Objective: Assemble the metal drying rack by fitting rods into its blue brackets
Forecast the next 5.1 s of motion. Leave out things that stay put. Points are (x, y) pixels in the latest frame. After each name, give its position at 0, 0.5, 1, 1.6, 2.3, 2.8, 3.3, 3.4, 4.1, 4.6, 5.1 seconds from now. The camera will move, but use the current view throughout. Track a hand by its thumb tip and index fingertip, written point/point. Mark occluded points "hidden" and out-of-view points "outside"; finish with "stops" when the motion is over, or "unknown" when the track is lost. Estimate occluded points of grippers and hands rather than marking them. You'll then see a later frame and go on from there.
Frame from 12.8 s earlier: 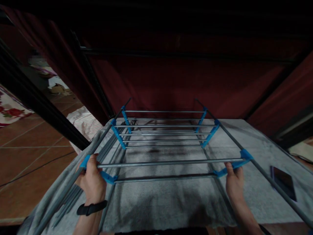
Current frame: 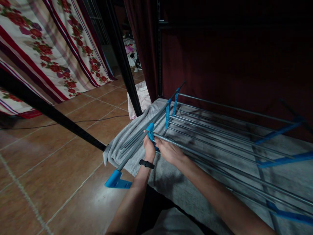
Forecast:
metal drying rack with blue brackets: (210, 149) (209, 149) (202, 142) (214, 149) (214, 149) (217, 142) (217, 143) (216, 142) (214, 142) (212, 142) (211, 142)
gray metal rod: (205, 166) (211, 167) (203, 160) (216, 164) (216, 164) (216, 164) (216, 164) (216, 164) (217, 158) (216, 159) (214, 160)
left hand: (148, 132)/(151, 134) (143, 139)/(146, 138) (157, 134)/(155, 129) (152, 150)/(147, 145) (236, 169)/(230, 169) (245, 168)/(236, 166) (242, 151)/(238, 148) (246, 149)/(241, 146) (251, 164)/(241, 161) (246, 170)/(240, 166) (242, 171)/(236, 167)
right hand: (157, 144)/(153, 137) (159, 152)/(155, 144) (176, 141)/(174, 139) (218, 146)/(210, 142) outside outside outside outside outside outside outside

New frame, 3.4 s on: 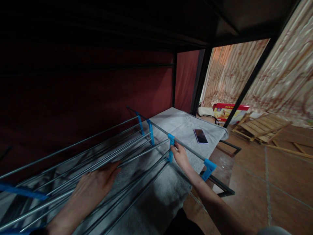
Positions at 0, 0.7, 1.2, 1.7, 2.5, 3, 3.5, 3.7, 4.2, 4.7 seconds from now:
metal drying rack with blue brackets: (120, 170) (121, 169) (120, 170) (120, 171) (120, 174) stops
gray metal rod: (130, 185) (126, 184) (128, 185) (129, 185) (130, 186) (129, 191) (120, 197) stops
left hand: (117, 169)/(121, 164) (125, 177)/(128, 176) (128, 183)/(133, 177) (130, 184)/(134, 179) (128, 184)/(132, 181) (102, 228)/(102, 212) outside outside outside outside
right hand: (171, 146)/(168, 139) (172, 147)/(169, 140) (171, 149)/(168, 143) (171, 150)/(169, 142) (144, 185)/(134, 179) (140, 181)/(131, 181) (138, 183)/(132, 178) (140, 184)/(134, 179) (140, 182)/(135, 175) (142, 179)/(135, 176)

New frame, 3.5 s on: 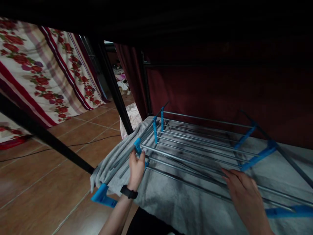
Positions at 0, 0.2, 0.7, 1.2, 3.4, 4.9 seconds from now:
right hand: (225, 181)/(221, 172) (226, 184)/(221, 173) (227, 183)/(223, 172) (229, 183)/(223, 173) (221, 214)/(211, 205) (212, 221)/(204, 209)

